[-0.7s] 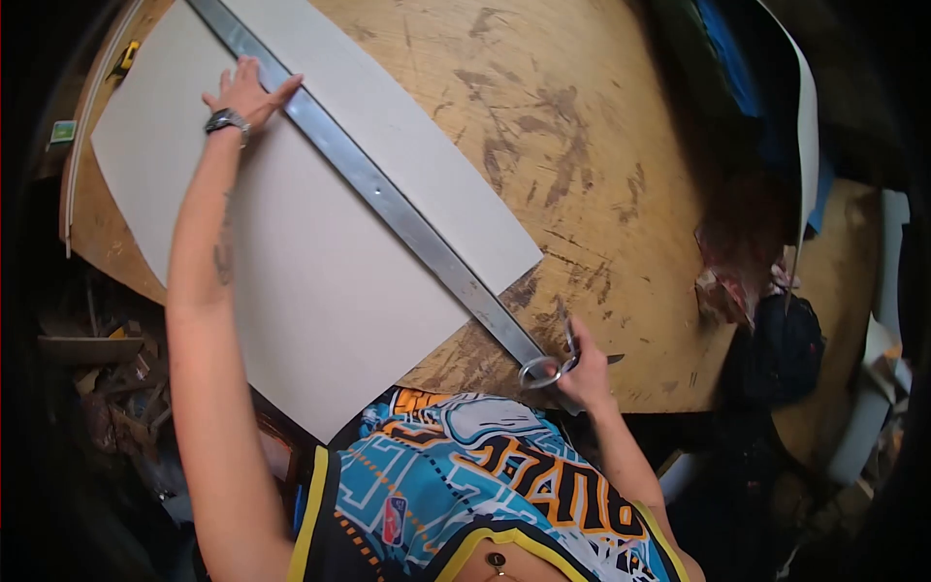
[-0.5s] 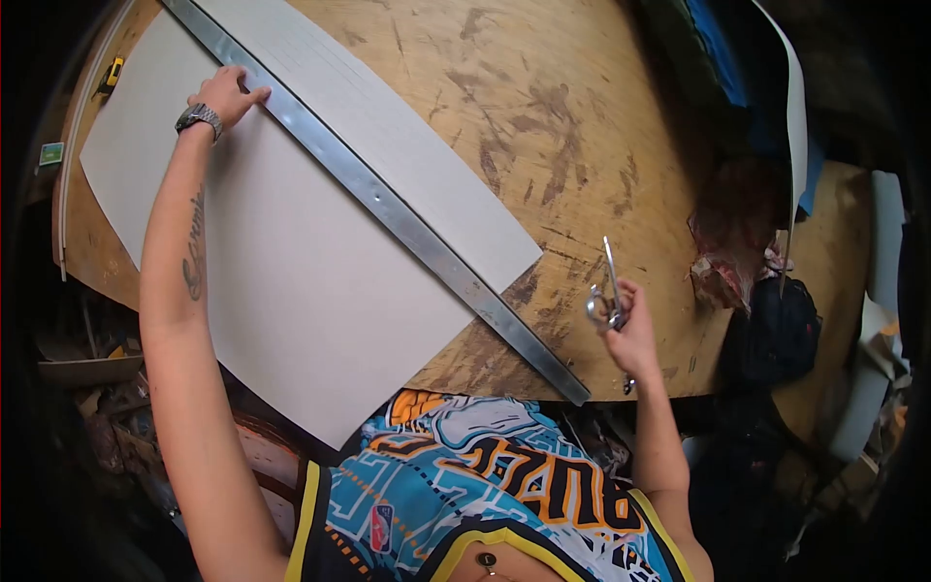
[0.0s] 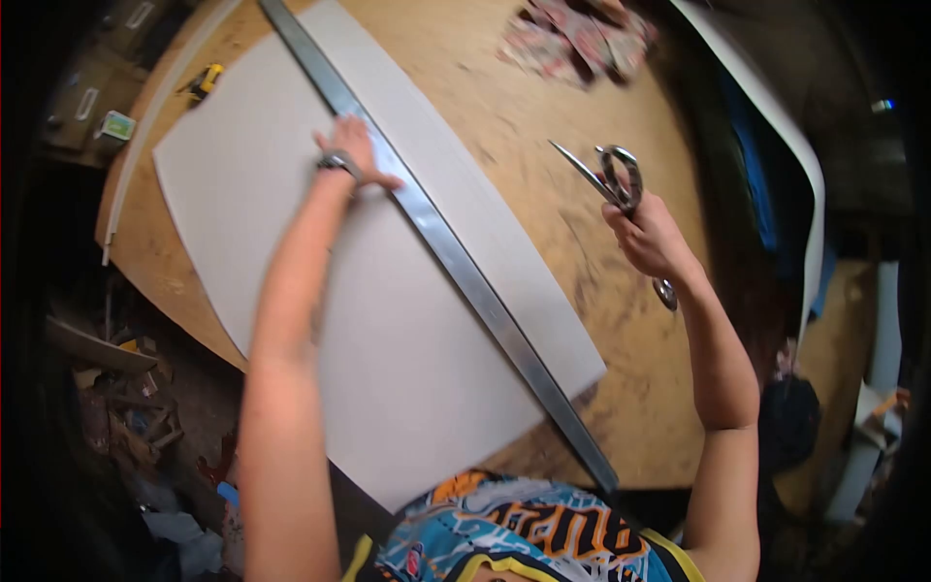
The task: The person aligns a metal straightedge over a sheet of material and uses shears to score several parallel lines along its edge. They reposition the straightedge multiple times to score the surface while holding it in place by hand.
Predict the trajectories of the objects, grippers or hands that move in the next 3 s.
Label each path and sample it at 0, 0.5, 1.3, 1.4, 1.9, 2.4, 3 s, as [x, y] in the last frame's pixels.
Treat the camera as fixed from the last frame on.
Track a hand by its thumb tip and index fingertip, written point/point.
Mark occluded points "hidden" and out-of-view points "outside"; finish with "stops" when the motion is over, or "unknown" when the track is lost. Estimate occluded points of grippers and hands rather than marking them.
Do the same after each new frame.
large metal shears: [620, 196] [317, 15] [327, 28] [354, 60] [538, 286] [522, 367] [519, 268]
left hand: [395, 189]/[356, 121] [396, 183]/[356, 121] [393, 182]/[359, 126] [393, 183]/[358, 123] [397, 190]/[359, 119] [444, 251]/[416, 206] [481, 309]/[435, 223]
right hand: [604, 205]/[600, 190] [331, 21]/[327, 19] [343, 33]/[337, 34] [367, 58]/[355, 55] [533, 299]/[508, 271] [511, 371]/[494, 349] [511, 270]/[498, 254]

